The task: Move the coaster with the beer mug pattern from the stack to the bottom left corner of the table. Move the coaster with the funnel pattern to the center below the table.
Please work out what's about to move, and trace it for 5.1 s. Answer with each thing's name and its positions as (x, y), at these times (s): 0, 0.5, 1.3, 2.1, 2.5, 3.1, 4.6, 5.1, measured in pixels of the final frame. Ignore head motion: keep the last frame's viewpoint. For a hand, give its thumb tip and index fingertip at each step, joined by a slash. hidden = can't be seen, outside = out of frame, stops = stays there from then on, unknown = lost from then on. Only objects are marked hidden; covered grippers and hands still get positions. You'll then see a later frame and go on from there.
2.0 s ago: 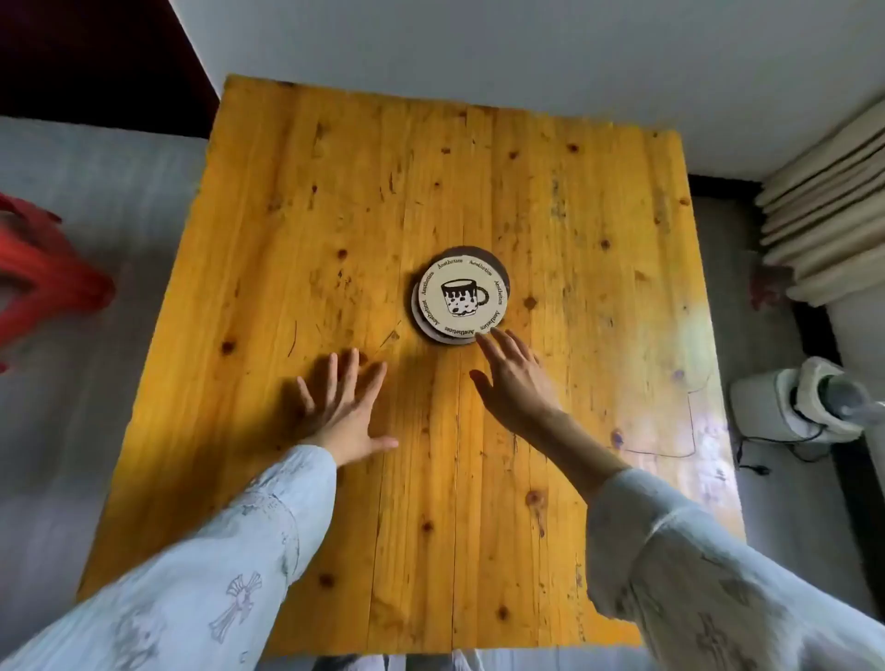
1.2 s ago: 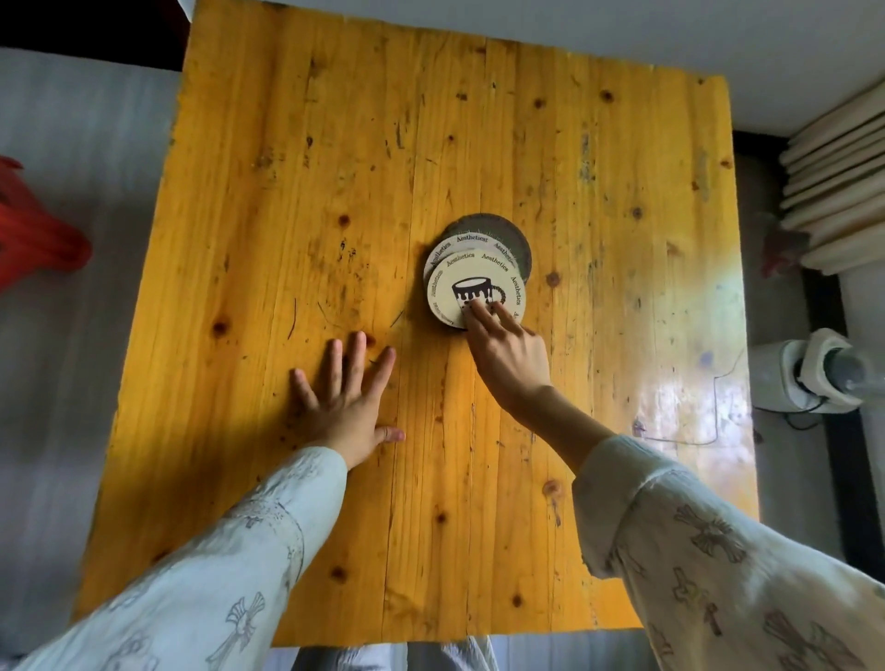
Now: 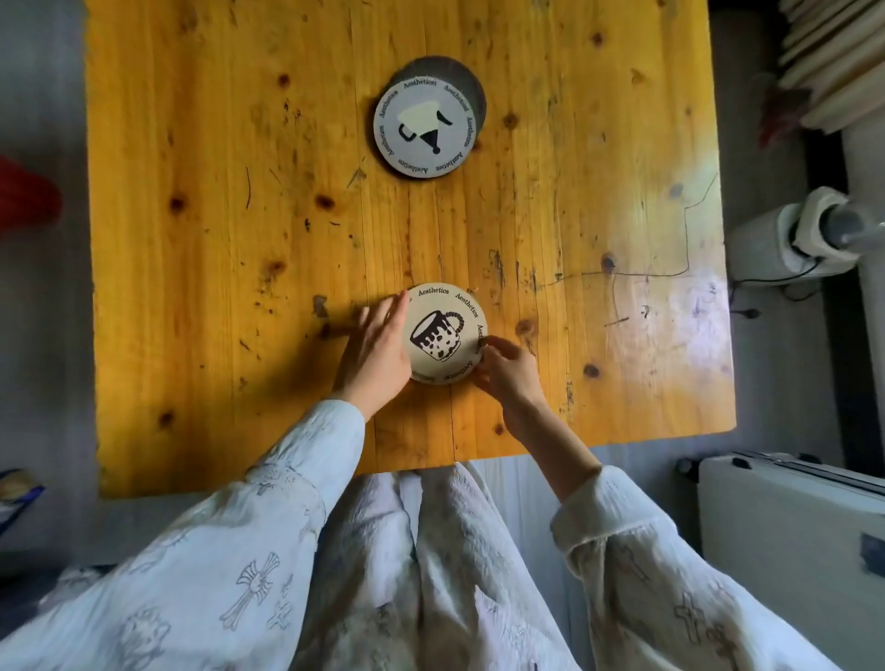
cream coaster with beer mug pattern: (438, 333) (442, 361) (436, 387) (443, 412) stops
left hand: (390, 345)/(403, 284) (389, 360)/(388, 315) (388, 399)/(387, 353) (397, 408)/(414, 368) (406, 410)/(413, 374) (595, 414)/(601, 387) outside (813, 141)/(774, 137)
right hand: (490, 353)/(482, 339) (494, 345)/(488, 331) (494, 366)/(478, 359) (500, 415)/(491, 405) (503, 413)/(496, 407) (713, 471)/(687, 455) outside outside/(861, 30)

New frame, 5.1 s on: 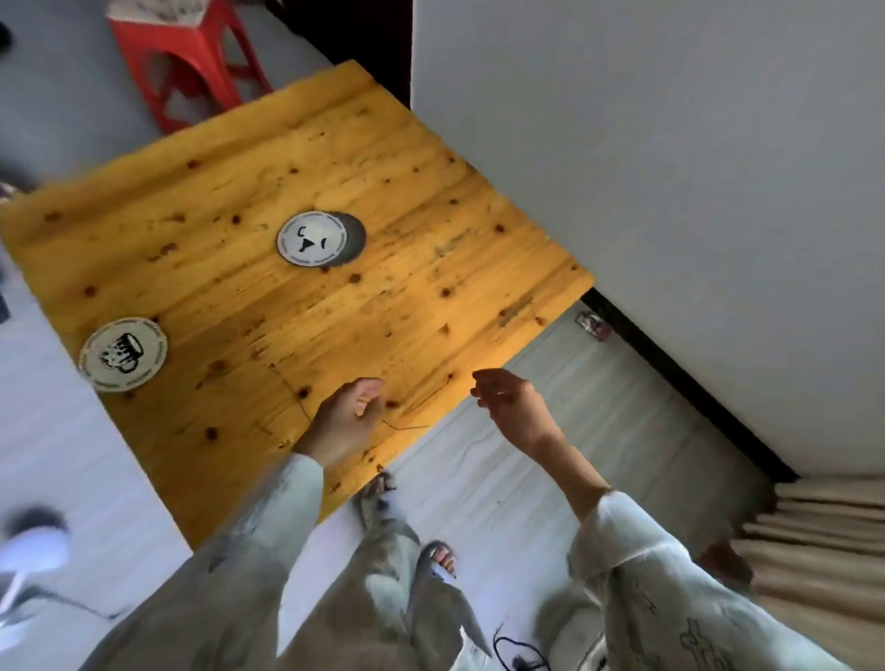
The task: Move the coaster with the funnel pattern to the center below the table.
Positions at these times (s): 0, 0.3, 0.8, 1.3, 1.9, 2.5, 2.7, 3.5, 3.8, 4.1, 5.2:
light gray coaster with funnel-lidded pot pattern: (311, 239) (311, 239) (311, 239) (311, 234) (386, 329) (401, 357) (406, 365) (413, 380) (416, 381) (418, 385) (422, 384)
left hand: (380, 400)/(384, 386) (331, 347)/(322, 322) (325, 350)/(290, 292) (325, 350)/(288, 289) (322, 354)/(308, 320) (388, 413)/(380, 381) (385, 398)/(378, 370) (393, 413)/(385, 392) (381, 403)/(382, 374) (383, 407)/(386, 377) (381, 366)/(369, 358)
right hand: (479, 385)/(471, 379) (406, 309)/(401, 308) (325, 251)/(327, 226) (313, 250)/(312, 245) (412, 351)/(400, 343) (397, 327)/(376, 308) (406, 334)/(391, 321) (424, 341)/(417, 342) (445, 356)/(438, 355) (450, 362)/(443, 360) (446, 340)/(441, 337)

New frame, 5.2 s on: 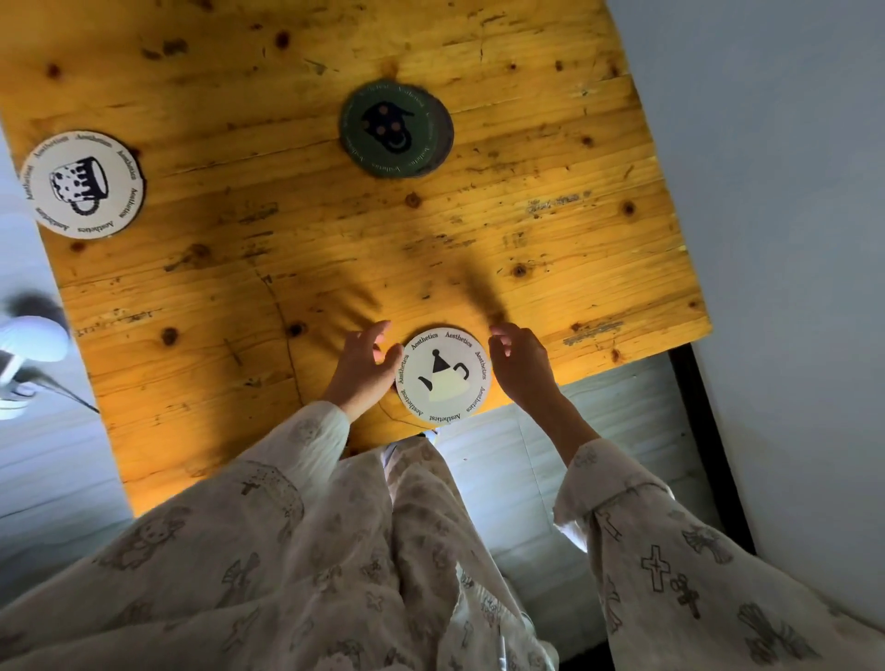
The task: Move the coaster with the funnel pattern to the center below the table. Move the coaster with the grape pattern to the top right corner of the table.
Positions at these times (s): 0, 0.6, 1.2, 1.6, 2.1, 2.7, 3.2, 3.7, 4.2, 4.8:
green coaster with grape-like dotted pattern: (389, 129) (386, 126) (418, 137) (535, 170) (543, 171) (555, 157) (558, 129) (559, 130) (581, 98) (586, 91)
left hand: (401, 342)/(390, 318) (356, 258)/(322, 155) (372, 224)/(348, 155) (486, 217)/(509, 176) (524, 206)/(537, 132) (531, 140)/(547, 91) (525, 129)/(537, 81) (535, 162)/(544, 89) (572, 134)/(564, 58) (579, 130)/(567, 54)
right hand: (493, 340)/(488, 328) (384, 171)/(393, 127) (455, 192)/(446, 188) (597, 181)/(582, 188) (550, 210)/(576, 166) (553, 194)/(606, 149) (579, 159)/(621, 109) (566, 167)/(603, 131) (604, 130)/(625, 99) (614, 122)/(630, 93)

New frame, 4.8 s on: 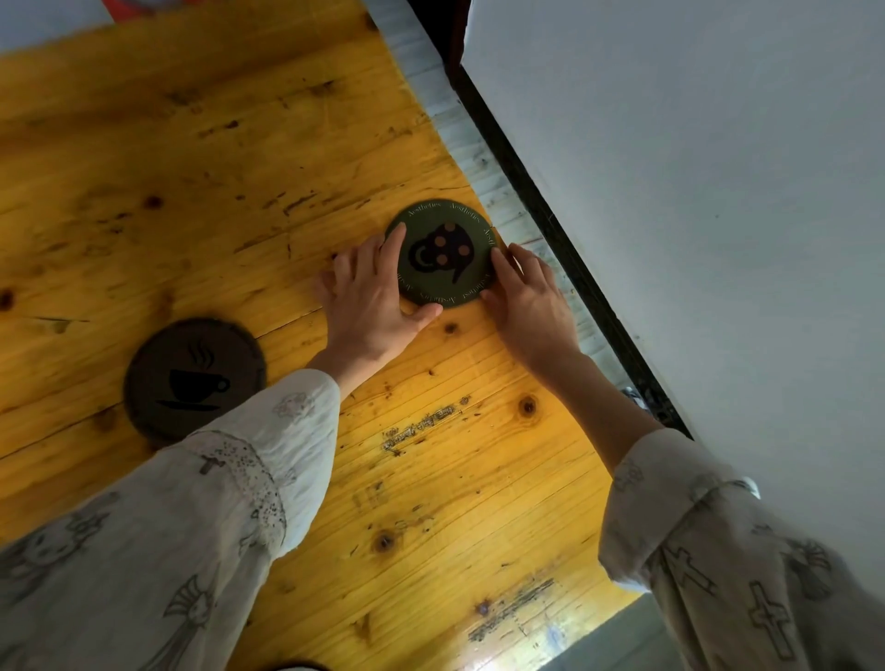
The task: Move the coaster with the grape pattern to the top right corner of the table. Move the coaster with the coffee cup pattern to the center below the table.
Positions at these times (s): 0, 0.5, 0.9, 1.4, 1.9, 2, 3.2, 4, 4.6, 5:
left hand: (439, 309)/(397, 225) (446, 303)/(398, 214) (368, 397)/(326, 314) outside unknown
right hand: (483, 290)/(497, 247) (485, 285)/(499, 242) (424, 335)/(436, 292) outside outside outside outside outside outside (115, 251)/(151, 303)

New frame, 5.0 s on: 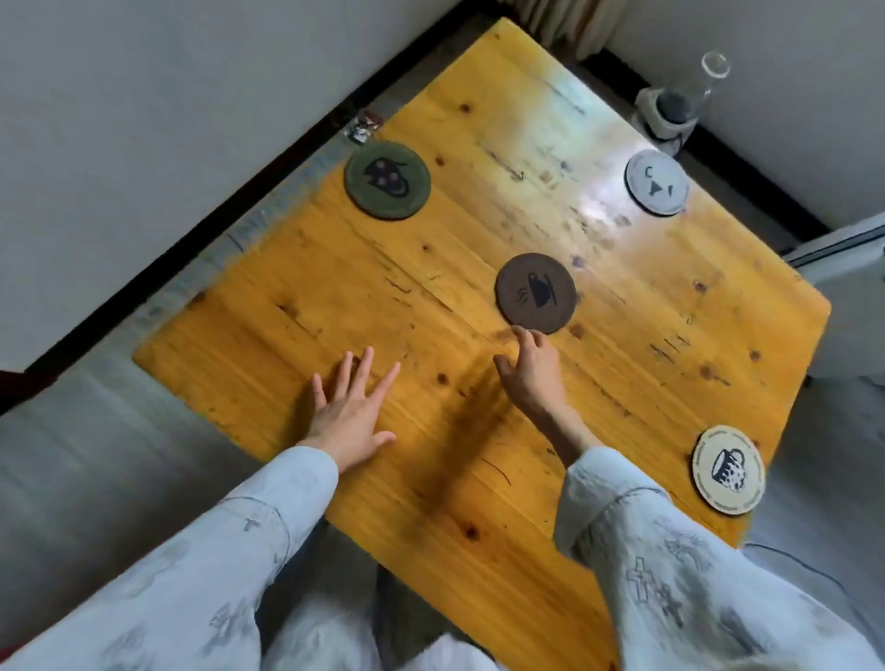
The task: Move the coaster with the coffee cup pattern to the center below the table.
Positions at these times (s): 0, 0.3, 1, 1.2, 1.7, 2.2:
brown coaster with coffee cup pattern: (535, 292) (533, 292) (496, 406) (476, 468) (434, 518) (417, 510)
left hand: (396, 431)/(396, 359) (397, 431)/(391, 342) (394, 430)/(391, 348) (389, 445)/(385, 393) (394, 531)/(385, 487) (365, 544)/(365, 504)
right hand: (496, 354)/(513, 325) (500, 280)/(532, 248) (476, 398)/(503, 358) (478, 459)/(497, 415) (464, 526)/(478, 519) (449, 494)/(451, 471)

